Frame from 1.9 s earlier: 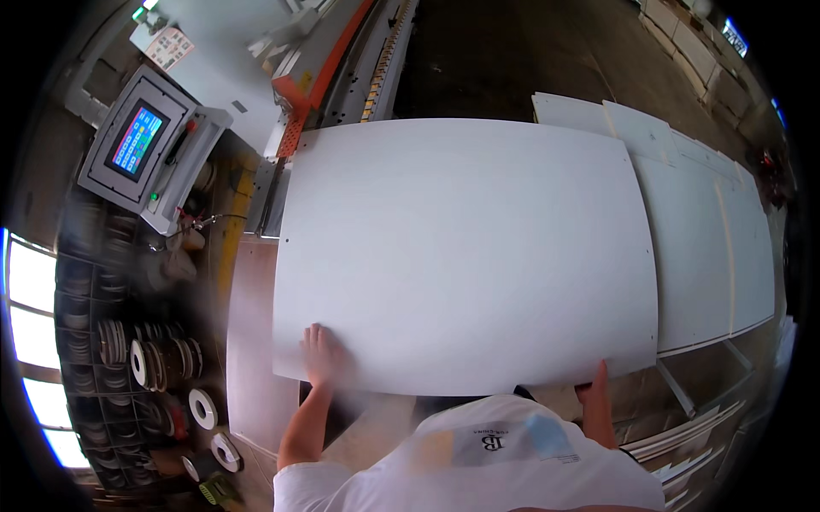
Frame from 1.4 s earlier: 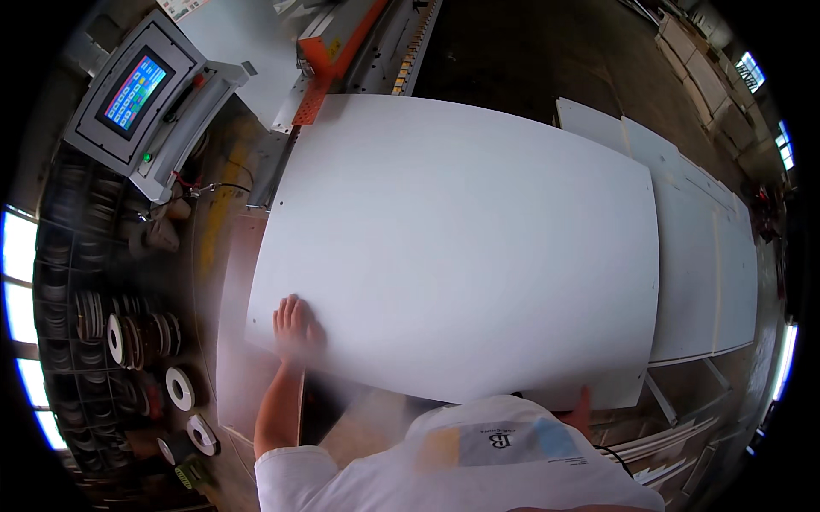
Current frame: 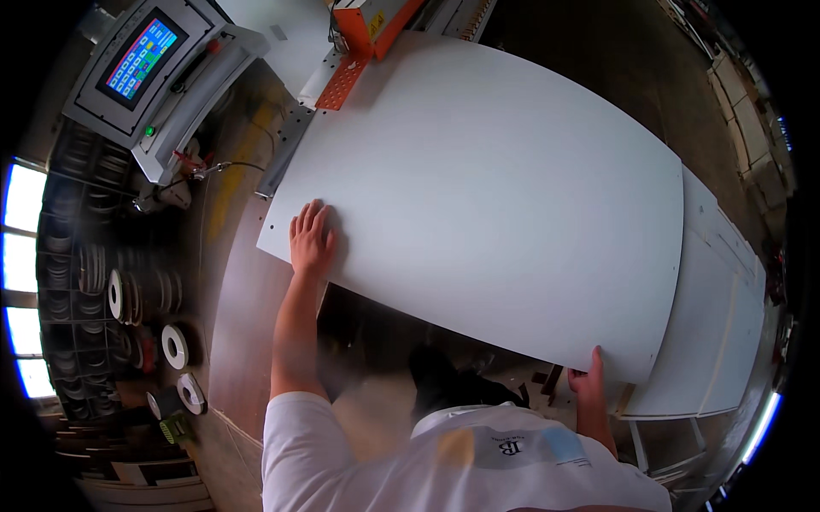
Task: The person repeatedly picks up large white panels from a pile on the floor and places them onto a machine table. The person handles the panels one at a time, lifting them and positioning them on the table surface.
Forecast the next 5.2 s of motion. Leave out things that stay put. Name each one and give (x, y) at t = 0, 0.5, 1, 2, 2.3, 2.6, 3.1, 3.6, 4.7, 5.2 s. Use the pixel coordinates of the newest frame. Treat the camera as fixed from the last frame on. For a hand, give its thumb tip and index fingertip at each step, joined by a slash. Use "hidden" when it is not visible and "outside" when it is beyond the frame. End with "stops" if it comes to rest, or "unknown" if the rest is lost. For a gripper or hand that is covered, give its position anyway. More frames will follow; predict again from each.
large white panel: (493, 192) (519, 149) (578, 5) stops
large white panel: (743, 339) (743, 339) (743, 339) (743, 339) (743, 339) (743, 339) (743, 339) (743, 339) (725, 347) (726, 348)
support rail with yellow rollers: (479, 18) (479, 18) (396, 194) (419, 134) (442, 102) (459, 43) stops
left hand: (331, 231)/(325, 206) (355, 177)/(350, 158) (386, 234)/(377, 206) (413, 208)/(413, 205) (439, 209)/(431, 193) (519, 275)/(520, 262) (564, 396)/(566, 391) (630, 392)/(631, 388) (633, 396)/(630, 376) (635, 399)/(631, 379)
right hand: (599, 345)/(587, 347) (605, 308)/(595, 311) (546, 393)/(542, 390) (499, 416)/(491, 414) (495, 436)/(488, 434) (494, 454)/(488, 452) (522, 473)/(516, 470) (568, 481)/(563, 478) (686, 406)/(681, 409) (686, 409)/(681, 409)

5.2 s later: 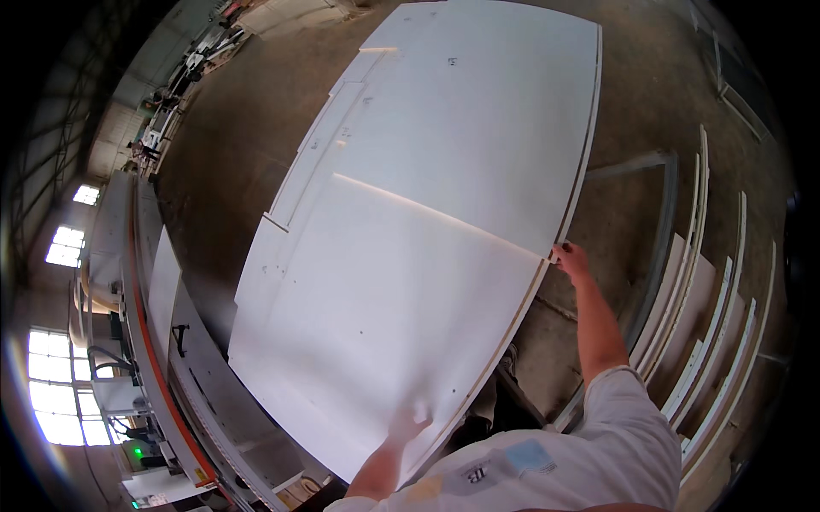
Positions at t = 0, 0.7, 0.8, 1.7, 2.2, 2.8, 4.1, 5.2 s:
large white panel: (478, 115) (475, 138) (479, 158) (488, 184) (490, 283) (503, 452) (327, 361) (342, 413)
left hand: (434, 422)/(414, 416) (435, 420)/(416, 414) (433, 422)/(415, 415) (425, 321)/(429, 299) (406, 421)/(406, 404) outside (293, 468)/(294, 459) (355, 498)/(357, 494)
right hand: (553, 245)/(553, 252) (556, 294)/(556, 302) (562, 308)/(556, 320) (546, 369)/(548, 372) (560, 496)/(560, 486) unknown

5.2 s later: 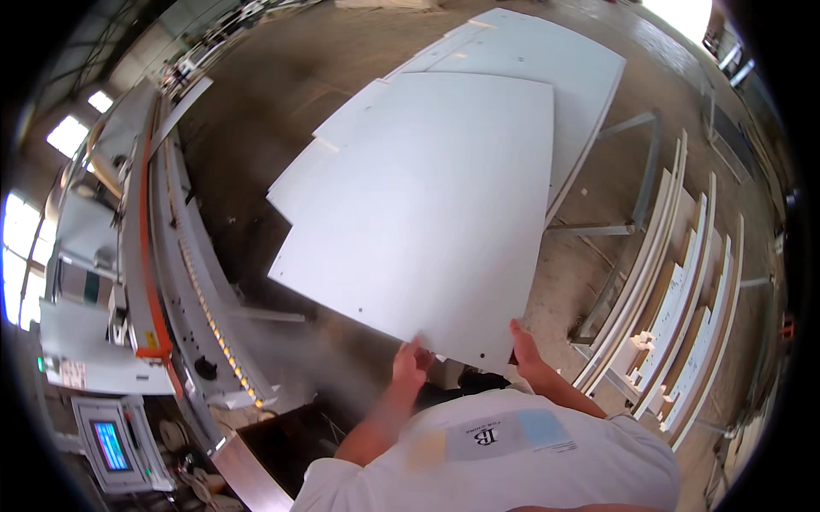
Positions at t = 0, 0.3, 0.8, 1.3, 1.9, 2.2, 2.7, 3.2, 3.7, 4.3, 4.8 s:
large white panel: (436, 211) (386, 241) (322, 315) (311, 358) (309, 350) (305, 354) (286, 370) (269, 376) (254, 358) (228, 332) (207, 171)
left hand: (417, 340)/(419, 336) (375, 359)/(379, 358) (284, 424)/(289, 420) (256, 472)/(260, 469) (289, 482)/(275, 484) (294, 481)/(279, 479) (276, 488)/(262, 484) (269, 487)/(256, 484) (247, 461)/(236, 457) (223, 424)/(216, 423) (246, 397)/(235, 394)
right hand: (513, 322)/(499, 334) (466, 358)/(456, 368) (450, 350)/(456, 351) (450, 362)/(449, 367) (482, 303)/(474, 310) (485, 318)/(475, 322) (447, 368)/(443, 365) (414, 372)/(412, 379) (410, 316)/(411, 323) (373, 309)/(384, 310) (464, 396)/(469, 390)

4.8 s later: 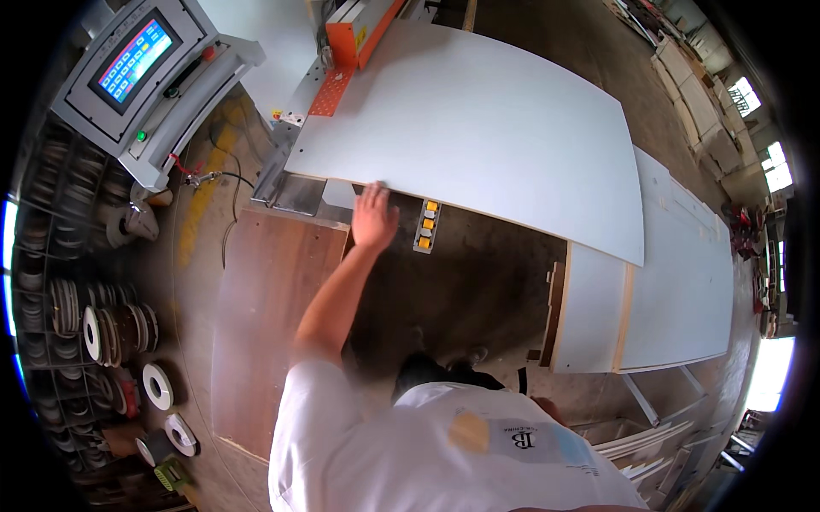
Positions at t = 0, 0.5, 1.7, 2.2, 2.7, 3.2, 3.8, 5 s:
long white panel: (683, 275) (683, 275) (683, 275) (683, 275) (683, 275) (677, 299) (676, 299) (674, 314)
support rail with yellow rollers: (429, 220) (444, 173) (452, 122) (471, 109) (532, 115) (545, 78) stops
left hand: (397, 209)/(388, 190) (433, 227)/(422, 208) (402, 186)/(396, 200) (407, 193)/(399, 201) (457, 196)/(450, 196) (480, 218)/(474, 196) (517, 265)/(510, 257) (576, 287)/(598, 276)
right hand: (529, 404)/(529, 402) (525, 402)/(521, 404) (532, 377)/(523, 381) (534, 380)/(524, 383) (567, 376)/(560, 375) (603, 365)/(595, 369) (599, 373)/(591, 374) (576, 391)/(560, 394)

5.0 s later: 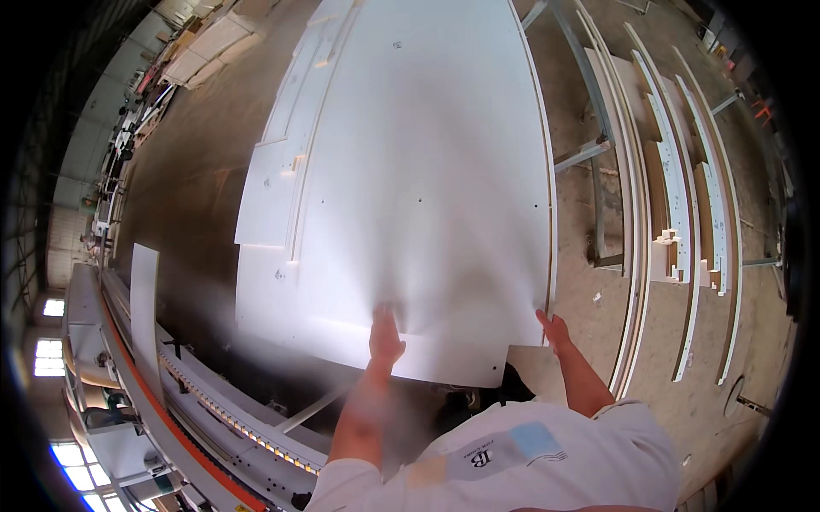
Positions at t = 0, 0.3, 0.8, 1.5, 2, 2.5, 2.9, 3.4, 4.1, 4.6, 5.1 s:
long white panel: (423, 160) (419, 156) (392, 197) (396, 248) (303, 197) (216, 208) (206, 208) (204, 205) (414, 221) (426, 223) (391, 261)
left hand: (404, 339)/(387, 308) (392, 331)/(386, 307) (391, 330)/(384, 311) (398, 376)/(385, 347) (340, 380)/(324, 357) (230, 415)/(208, 396) (196, 414)/(186, 401) (150, 411)/(141, 396) (379, 400)/(383, 392) (420, 405)/(428, 405) (477, 408)/(484, 404)
right hand: (540, 312)/(542, 324) (545, 312)/(548, 323) (577, 343)/(581, 353) (667, 417)/(657, 423) outside (232, 415)/(189, 373) (353, 318)/(362, 320) (381, 313)/(376, 326) (597, 265)/(600, 278) (590, 298)/(590, 308) (537, 359)/(535, 359)

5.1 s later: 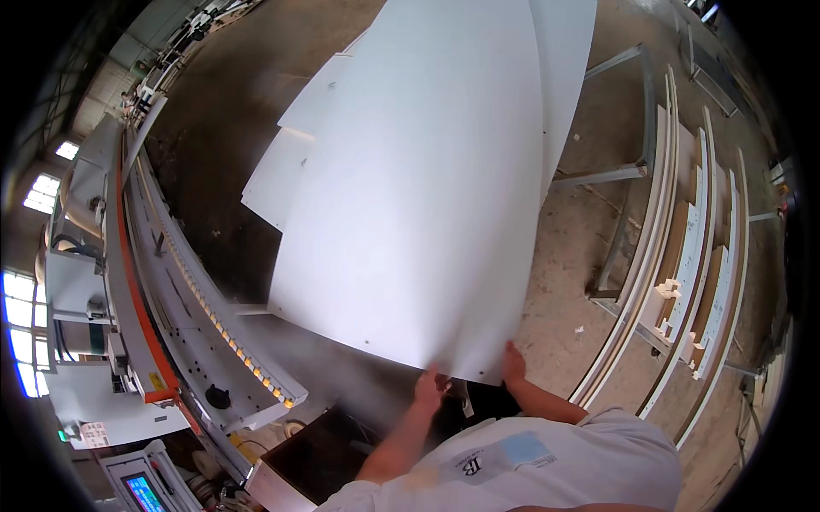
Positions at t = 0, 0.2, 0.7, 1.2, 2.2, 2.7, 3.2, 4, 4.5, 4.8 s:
long white panel: (423, 173) (419, 177) (395, 185) (385, 197) (357, 328) (333, 347) (358, 293) (391, 245) (373, 256) (363, 281)
left hand: (432, 365)/(440, 365) (416, 363)/(422, 362) (392, 367)/(392, 377) (383, 382)/(386, 386) (335, 475)/(348, 480) (303, 496)/(307, 498) (358, 471)/(340, 475) (371, 449)/(352, 459) (383, 439)/(364, 454) (381, 444)/(361, 459)
right hand: (508, 344)/(505, 346) (475, 347)/(467, 354) (489, 263)/(491, 273) (500, 175)/(514, 197) (477, 327)/(464, 321) (421, 411)/(419, 416) (469, 363)/(471, 365) (569, 199)/(560, 209) (550, 169)/(541, 180) (557, 156)/(546, 171)

